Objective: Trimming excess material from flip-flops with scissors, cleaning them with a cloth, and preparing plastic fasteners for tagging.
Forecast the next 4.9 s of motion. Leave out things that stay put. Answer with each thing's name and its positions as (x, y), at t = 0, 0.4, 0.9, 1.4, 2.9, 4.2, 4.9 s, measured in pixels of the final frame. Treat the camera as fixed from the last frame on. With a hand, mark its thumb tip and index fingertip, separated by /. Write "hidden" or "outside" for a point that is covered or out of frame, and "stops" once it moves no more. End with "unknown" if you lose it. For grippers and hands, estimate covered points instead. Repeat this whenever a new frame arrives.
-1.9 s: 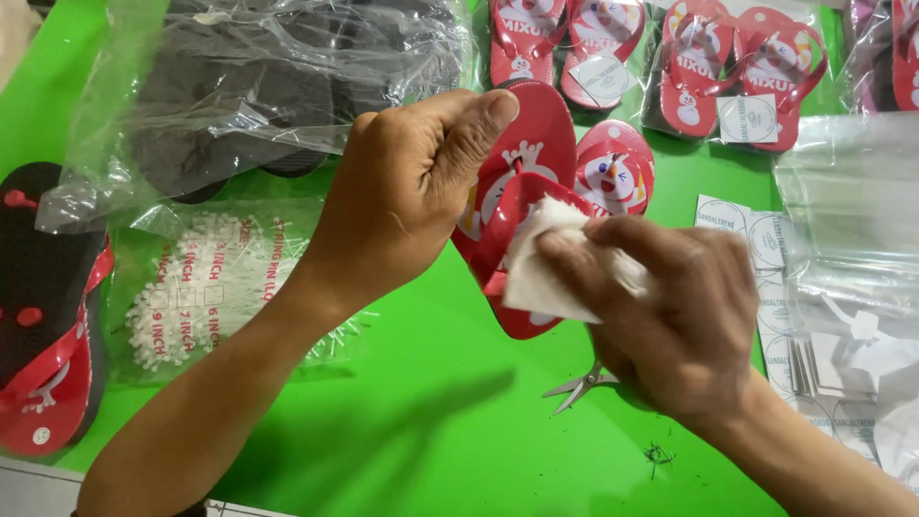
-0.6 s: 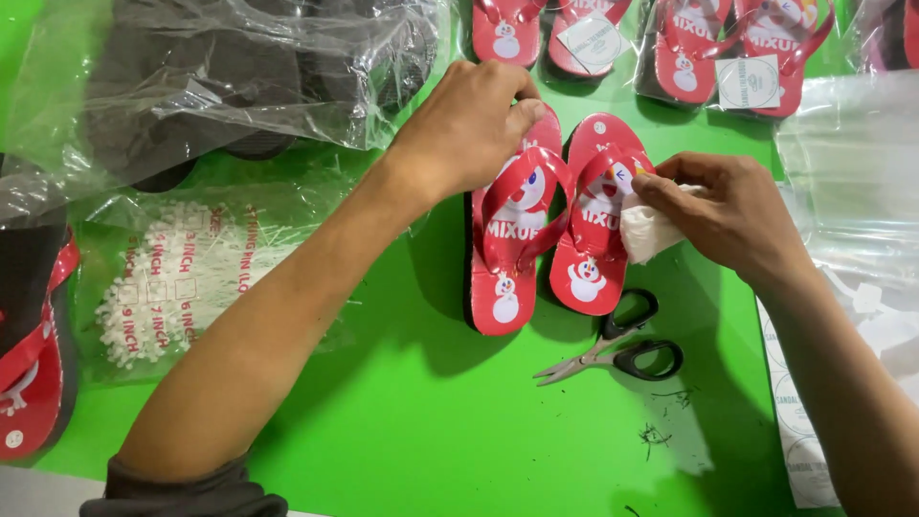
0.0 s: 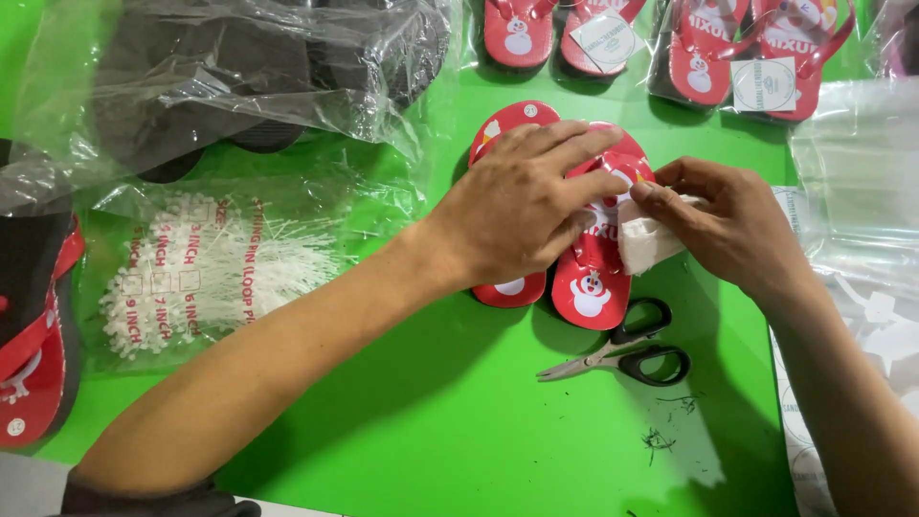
white cloth: (650, 234) (605, 239) (581, 335) (750, 262) (709, 274) stops
left hand: (586, 217)/(610, 187) (569, 205)/(590, 202) (567, 207)/(590, 203) (477, 227)/(542, 213) (258, 218)/(284, 195) (270, 226)/(288, 212) (272, 223)/(291, 211)
right hand: (639, 193)/(640, 203) (623, 252)/(615, 227) (610, 350)/(566, 337) (763, 281)/(738, 249) (312, 297)/(319, 255) (336, 269)/(361, 267) (447, 271)/(457, 277)

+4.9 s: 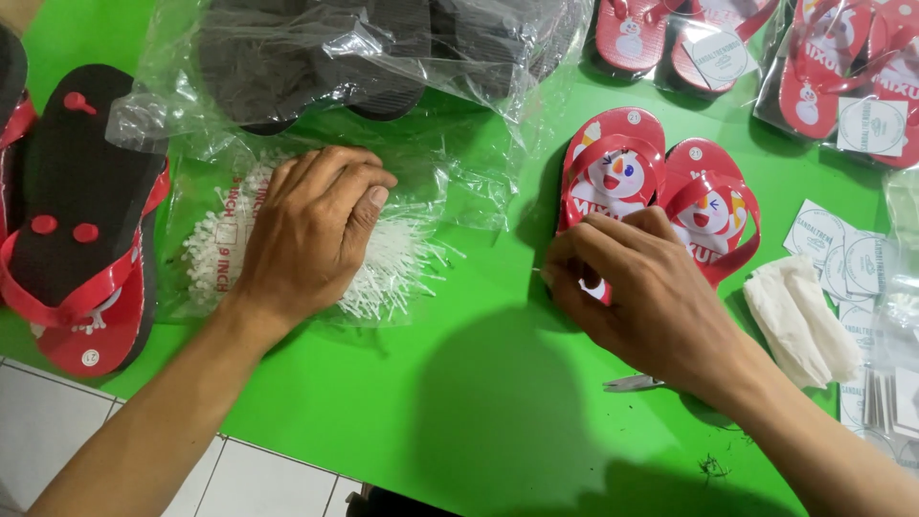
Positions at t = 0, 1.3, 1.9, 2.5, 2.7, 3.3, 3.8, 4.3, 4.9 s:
black-handled scissors: (658, 382) (658, 382) (698, 375) (743, 391) (707, 377) (697, 346) (695, 344) (696, 339) (697, 332)
thin white plastic loop pin: (543, 270) (686, 286) (678, 252) (687, 214) (679, 227) (697, 227) (690, 234) (676, 268) (653, 271)
left hand: (377, 194)/(386, 184) (679, 276)/(677, 258) (668, 259)/(671, 243) (660, 260)/(672, 242) (662, 266)/(674, 247) (664, 282)/(666, 266) (655, 288)/(661, 273) (653, 288)/(672, 266) (651, 282)/(663, 274)
right hand: (549, 269)/(558, 276) (720, 314)/(718, 327) (735, 420)/(705, 351) (731, 429)/(714, 361) (720, 416)/(705, 345) (672, 381)/(698, 315) (670, 375)/(697, 322) (689, 360)/(705, 320) (694, 352)/(706, 320)

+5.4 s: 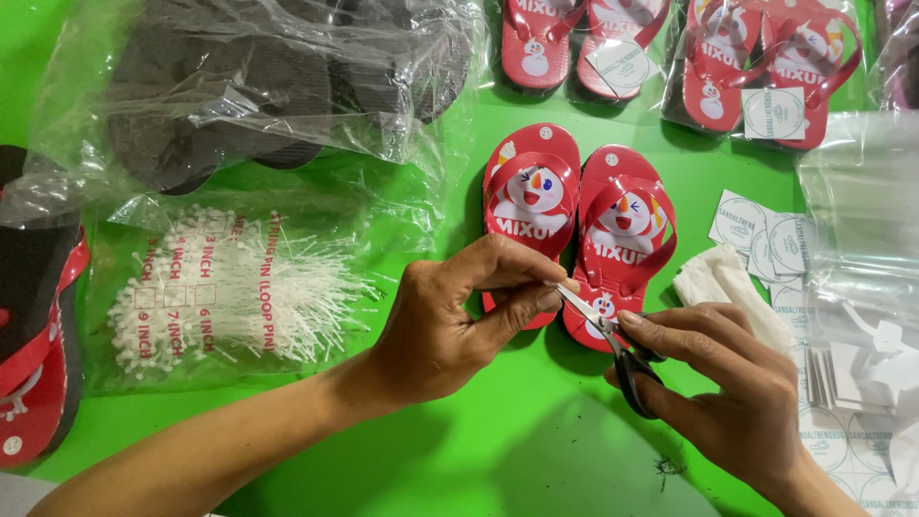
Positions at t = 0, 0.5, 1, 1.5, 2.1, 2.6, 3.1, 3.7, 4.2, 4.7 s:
black-handled scissors: (616, 342) (625, 329) (617, 324) (599, 350) (595, 358) (599, 354) (600, 346) (618, 330) (597, 333) (594, 340)
thin white plastic loop pin: (554, 284) (545, 268) (526, 269) (519, 304) (514, 319) (523, 308) (529, 302) (538, 310) (521, 289) (521, 290)
left hand: (553, 300)/(558, 279) (542, 284)/(562, 252) (518, 270)/(538, 247) (497, 309)/(528, 272) (497, 324)/(535, 287) (507, 307)/(530, 277) (520, 291)/(540, 269) (533, 303)/(549, 280) (513, 281)/(516, 262) (510, 298)/(524, 275)
right hand: (627, 360)/(631, 326) (638, 344)/(642, 310) (630, 345)/(632, 309) (617, 369)/(609, 332) (613, 382)/(602, 340) (615, 373)/(611, 338) (612, 370)/(617, 327) (616, 360)/(631, 318) (609, 345)/(615, 318) (607, 358)/(608, 327)

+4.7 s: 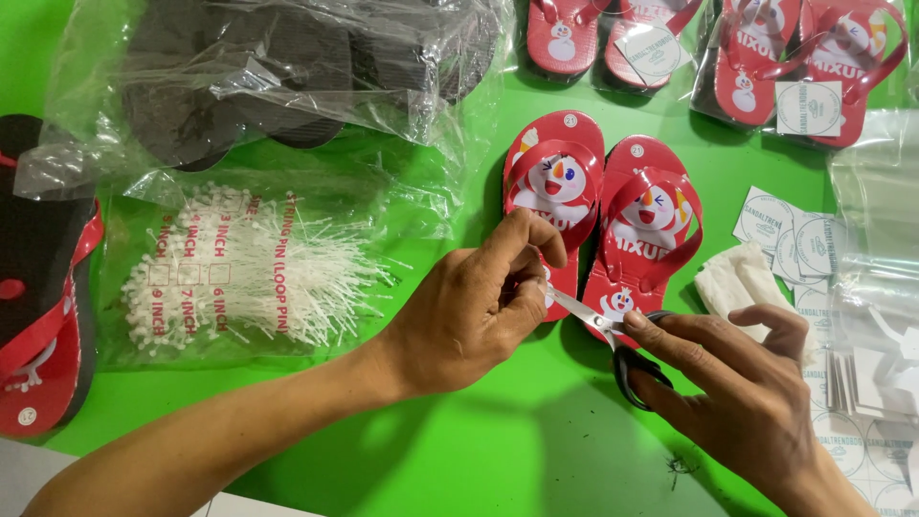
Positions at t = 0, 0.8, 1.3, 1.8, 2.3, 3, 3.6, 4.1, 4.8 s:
left hand: (534, 291)/(550, 267) (534, 302)/(559, 274) (536, 300)/(559, 271) (538, 299)/(558, 271) (541, 299)/(560, 271) (538, 299)/(559, 273) (539, 296)/(558, 272) (538, 302)/(562, 277) (535, 304)/(563, 281)

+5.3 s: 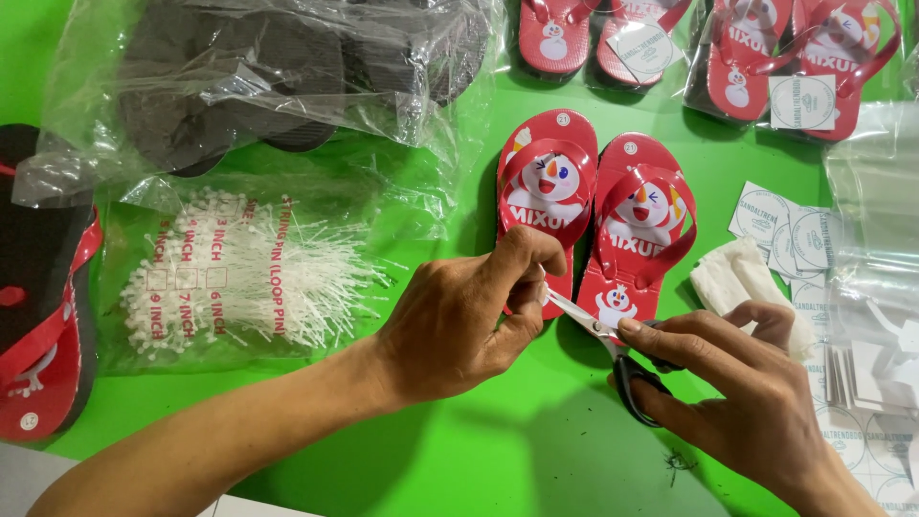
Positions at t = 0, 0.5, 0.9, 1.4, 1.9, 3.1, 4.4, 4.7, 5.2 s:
black-handled scissors: (612, 340) (611, 337) (623, 338) (612, 339) (559, 398) (556, 410) stops
thin white plastic loop pin: (544, 286) (544, 278) (537, 268) (548, 289) (558, 291) (692, 267) (651, 260) (633, 252) (623, 236)
left hand: (523, 296)/(548, 273) (526, 299)/(549, 271) (533, 275)/(543, 264) (539, 283)/(547, 267) (551, 293)/(560, 282) (653, 260)/(674, 217) (566, 226)/(569, 195) (567, 216)/(570, 195) (558, 195)/(564, 197)
right hand: (628, 367)/(626, 334) (630, 364)/(628, 333) (632, 370)/(633, 332) (628, 370)/(630, 330) (587, 427)/(590, 401) (746, 301)/(751, 293) (707, 294)/(730, 304) (674, 287)/(702, 293) (669, 252)/(681, 257)

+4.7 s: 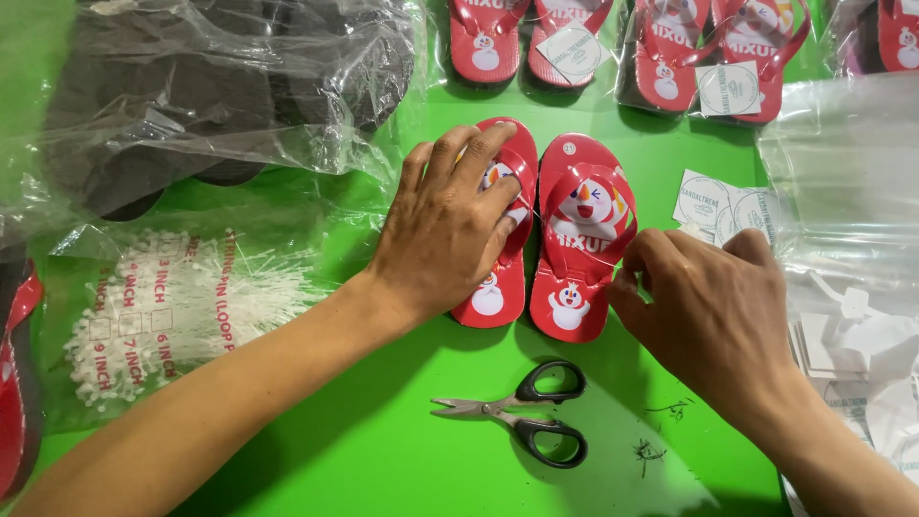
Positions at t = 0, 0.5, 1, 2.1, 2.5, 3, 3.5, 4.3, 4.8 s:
thin white plastic loop pin: (577, 247) (564, 233) (556, 226) (563, 201) (561, 208) (558, 213) (556, 214) (555, 217) (556, 222)
left hand: (507, 219)/(506, 198) (493, 200)/(501, 201) (461, 193)/(467, 200) (548, 201)/(541, 197) (556, 206)/(551, 206) (553, 206)/(547, 204) (552, 211)/(541, 205) (553, 211)/(535, 209) (556, 211)/(536, 212)
right hand: (619, 278)/(645, 280) (608, 244)/(619, 247) (607, 227)/(617, 238) (581, 202)/(586, 196) (562, 223)/(603, 197) (569, 223)/(582, 212) (570, 221)/(572, 210) (566, 221)/(581, 210) (563, 224)/(571, 221)

